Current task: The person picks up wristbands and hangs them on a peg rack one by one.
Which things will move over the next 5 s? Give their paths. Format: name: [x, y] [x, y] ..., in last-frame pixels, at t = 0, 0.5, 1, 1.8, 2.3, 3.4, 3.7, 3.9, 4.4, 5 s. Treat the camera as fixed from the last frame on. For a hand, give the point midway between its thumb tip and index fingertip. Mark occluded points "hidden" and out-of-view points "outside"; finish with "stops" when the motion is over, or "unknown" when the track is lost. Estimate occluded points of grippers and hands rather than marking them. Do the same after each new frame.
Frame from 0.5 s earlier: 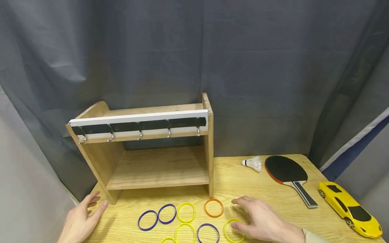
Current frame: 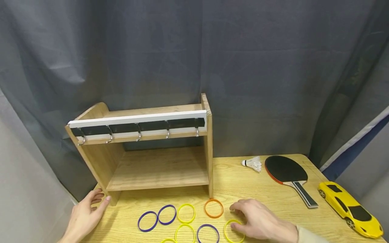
yellow wristband: [235, 232] [235, 231] [235, 231] [230, 222] [216, 212] [156, 190] [143, 181] [135, 176] [112, 167] [89, 153]
right hand: [235, 216] [240, 220] [239, 217] [235, 208] [224, 203] [172, 184] [160, 177] [153, 174] [132, 166] [109, 154]

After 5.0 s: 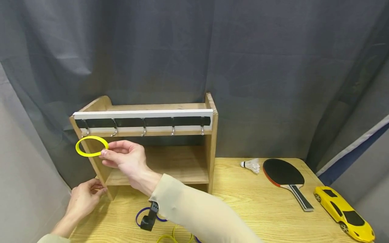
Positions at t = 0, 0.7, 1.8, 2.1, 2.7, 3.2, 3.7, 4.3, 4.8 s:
right hand: [112, 148] [108, 148] [103, 153] [106, 154] [142, 183] [216, 211] [232, 239] [230, 242] [230, 242]

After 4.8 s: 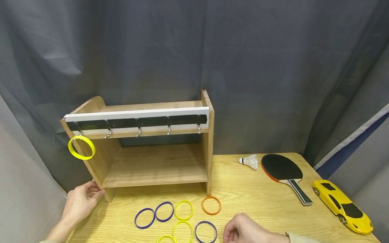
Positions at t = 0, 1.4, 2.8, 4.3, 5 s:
yellow wristband: hidden [226, 237] [199, 213] [151, 185] [121, 181]
right hand: [231, 241] [233, 229] [210, 202] [167, 176] [142, 175]

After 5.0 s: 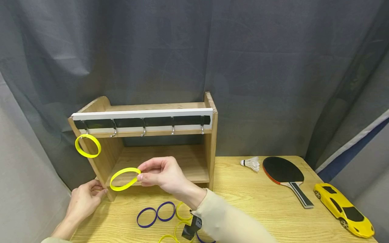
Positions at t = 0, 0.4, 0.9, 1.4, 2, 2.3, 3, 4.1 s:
yellow wristband: [125, 179] [109, 168] [91, 151] [91, 145] [90, 144] [89, 145] stops
right hand: [146, 174] [131, 166] [114, 152] [111, 147] [108, 150] [107, 153] [111, 158] [217, 206]

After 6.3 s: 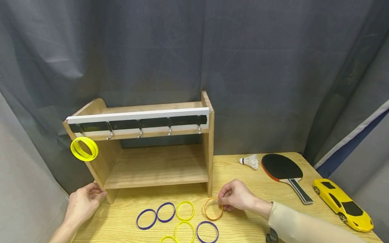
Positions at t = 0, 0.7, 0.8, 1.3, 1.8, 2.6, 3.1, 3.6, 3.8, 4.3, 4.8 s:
orange wristband: [213, 209] [209, 206] [209, 207] [200, 205] [184, 207] [160, 195] [145, 175] [128, 154] [123, 151] [111, 143] [114, 144]
right hand: [224, 200] [221, 197] [220, 197] [212, 196] [197, 197] [176, 187] [162, 171] [147, 156] [143, 153] [130, 148] [132, 150]

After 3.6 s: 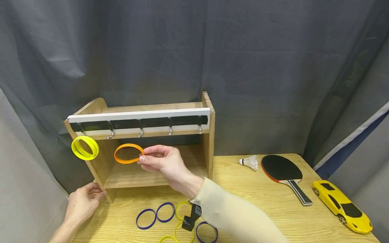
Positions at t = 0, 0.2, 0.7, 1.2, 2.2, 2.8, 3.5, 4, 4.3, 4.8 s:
orange wristband: [129, 154] [123, 151] [111, 143] [114, 144] stops
right hand: [148, 156] [143, 152] [131, 147] [132, 149] [131, 153] [177, 197] [213, 220] stops

